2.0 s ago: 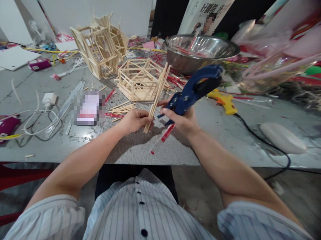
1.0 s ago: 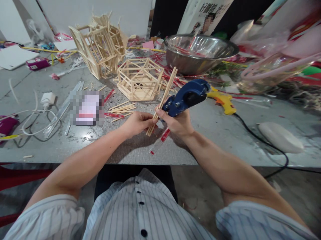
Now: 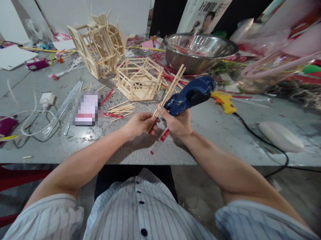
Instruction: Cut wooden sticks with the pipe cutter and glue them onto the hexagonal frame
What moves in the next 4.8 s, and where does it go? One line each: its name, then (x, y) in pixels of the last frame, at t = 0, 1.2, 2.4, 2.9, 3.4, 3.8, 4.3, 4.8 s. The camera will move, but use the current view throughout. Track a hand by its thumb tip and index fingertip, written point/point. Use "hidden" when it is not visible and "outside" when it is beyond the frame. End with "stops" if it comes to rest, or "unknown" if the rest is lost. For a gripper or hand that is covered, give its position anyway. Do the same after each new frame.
blue pipe cutter: (189, 97) hidden (165, 97) (177, 95) (195, 97) (156, 110) (163, 100) (161, 101)
bunch of wooden sticks: (165, 100) (145, 76) (145, 81) (160, 99) (144, 85) (128, 78) (134, 73) (156, 79)
long wooden stick: hidden hidden hidden hidden (191, 84) (169, 97) (150, 108) (150, 108)
left hand: (159, 117)/(159, 123) (137, 101)/(139, 107) (140, 102)/(139, 106) (151, 114)/(151, 118) (144, 104)/(144, 108) (134, 98)/(135, 99) (135, 98)/(136, 101) (137, 103)/(139, 103)

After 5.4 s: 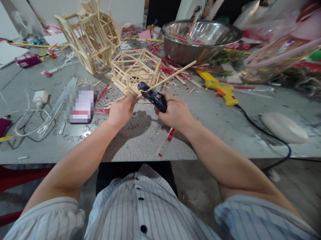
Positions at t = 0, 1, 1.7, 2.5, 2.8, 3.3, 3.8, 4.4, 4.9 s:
blue pipe cutter: (154, 97) (154, 98) (154, 99) (154, 99) (154, 98) (153, 100) (155, 100) (156, 99) (161, 97)
bunch of wooden sticks: (163, 81) (164, 82) (162, 83) (162, 85) (162, 83) (161, 83) (162, 87) (167, 85) (167, 76)
left hand: (137, 100)/(138, 96) (138, 101)/(139, 97) (139, 102)/(139, 101) (139, 104)/(140, 106) (138, 103)/(139, 106) (139, 105)/(140, 106) (141, 108)/(139, 113) (145, 103)/(142, 110) (146, 102)/(142, 111)
right hand: (157, 110)/(156, 95) (158, 110)/(158, 98) (159, 110)/(158, 102) (158, 111)/(154, 93) (159, 110)/(156, 96) (158, 112)/(157, 102) (162, 112)/(151, 93) (161, 111)/(151, 91) (164, 110)/(154, 87)

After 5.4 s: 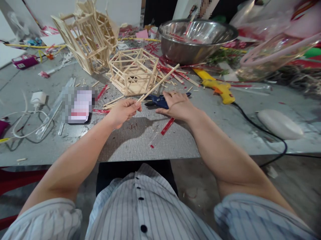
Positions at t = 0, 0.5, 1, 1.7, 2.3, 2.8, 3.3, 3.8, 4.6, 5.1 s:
blue pipe cutter: (161, 101) (155, 99) stops
bunch of wooden sticks: (157, 85) (150, 101) (150, 104) (150, 105) (150, 105) (149, 104) (148, 115) (148, 122) (140, 109) (145, 108)
left hand: (141, 102)/(138, 111) (147, 106)/(142, 115) (149, 109)/(143, 118) (149, 108)/(144, 118) (146, 107)/(143, 117) (146, 106)/(144, 116) (152, 119)/(143, 127) (151, 126)/(143, 132) (145, 106)/(147, 108) (149, 113)/(149, 110)
right hand: (154, 110)/(160, 94) (154, 103)/(150, 96) (153, 104)/(150, 100) (153, 105)/(152, 104) (153, 104)/(153, 104) (152, 105)/(155, 104) (152, 113)/(155, 113) (152, 120)/(153, 121) (152, 98)/(153, 100) (147, 106)/(149, 107)

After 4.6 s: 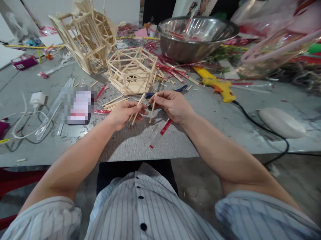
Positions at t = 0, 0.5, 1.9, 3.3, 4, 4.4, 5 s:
blue pipe cutter: (162, 97) (162, 97) (162, 97) (165, 105) (169, 92) (174, 86) (181, 68)
bunch of wooden sticks: (139, 109) (144, 108) (147, 109) (133, 96) (132, 95) (133, 95) (139, 99)
red and clear plastic wrapper: (161, 133) (161, 133) (161, 133) (161, 133) (164, 124) stops
left hand: (144, 105)/(146, 108) (148, 112)/(148, 109) (150, 117)/(150, 119) (132, 100)/(134, 104) (134, 97)/(134, 102) (134, 98)/(137, 102) (141, 104)/(141, 109)
right hand: (151, 97)/(152, 100) (146, 106)/(148, 107) (143, 110)/(146, 111) (163, 98)/(164, 96) (168, 98)/(177, 100) (176, 97)/(186, 96) (180, 92)/(184, 91)

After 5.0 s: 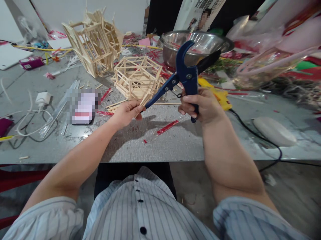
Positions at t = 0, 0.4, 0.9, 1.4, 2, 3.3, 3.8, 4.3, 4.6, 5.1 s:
blue pipe cutter: (185, 77) (174, 81) (169, 88) (159, 97) (158, 99) stops
bunch of wooden sticks: (143, 103) (149, 106) (141, 100) (137, 99) (138, 100) (139, 99) (139, 98) (137, 101) stops
left hand: (145, 107)/(144, 112) (148, 112)/(147, 117) (139, 105)/(140, 110) (137, 102)/(136, 108) (138, 103)/(137, 110) (140, 104)/(136, 111) (138, 104)/(135, 110) (135, 104)/(135, 108) stops
right hand: (182, 98)/(186, 97) (169, 100)/(166, 95) (167, 107)/(163, 93) (164, 110)/(158, 91) (165, 111)/(159, 95) (163, 110)/(160, 106) (163, 110)/(159, 97) (162, 112)/(159, 96) (163, 112)/(159, 97) (164, 112)/(160, 102)

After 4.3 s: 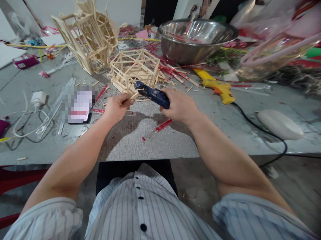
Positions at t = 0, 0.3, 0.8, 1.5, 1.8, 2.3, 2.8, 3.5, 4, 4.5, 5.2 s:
blue pipe cutter: (153, 95) (153, 95) (153, 95) (155, 91) (170, 80) (157, 94) (158, 99) (153, 102) (149, 108) (152, 98) (148, 109)
bunch of wooden sticks: (133, 97) (133, 97) (133, 97) (135, 96) (132, 101) (130, 102) (129, 100) (129, 103) (136, 124) (139, 117) (135, 124)
long wooden stick: (145, 100) (145, 100) (145, 100) (145, 100) (145, 100) (145, 100) (152, 107) (147, 115) (147, 127) (147, 122) (143, 126)
left hand: (132, 101)/(132, 105) (132, 101)/(132, 103) (132, 101)/(131, 104) (134, 101)/(132, 104) (135, 103)/(134, 105) (135, 102)/(133, 104) (133, 99)/(131, 102) (133, 103)/(132, 105) (147, 122)/(143, 122) (144, 118)/(141, 120) (144, 121)/(142, 122)
right hand: (161, 108)/(156, 92) (161, 108)/(157, 93) (162, 109)/(159, 97) (162, 105)/(159, 100) (169, 95)/(170, 87) (166, 104)/(163, 94) (166, 105)/(162, 98) (166, 107)/(156, 99) (162, 111)/(150, 102) (160, 106)/(156, 98) (162, 112)/(150, 106)

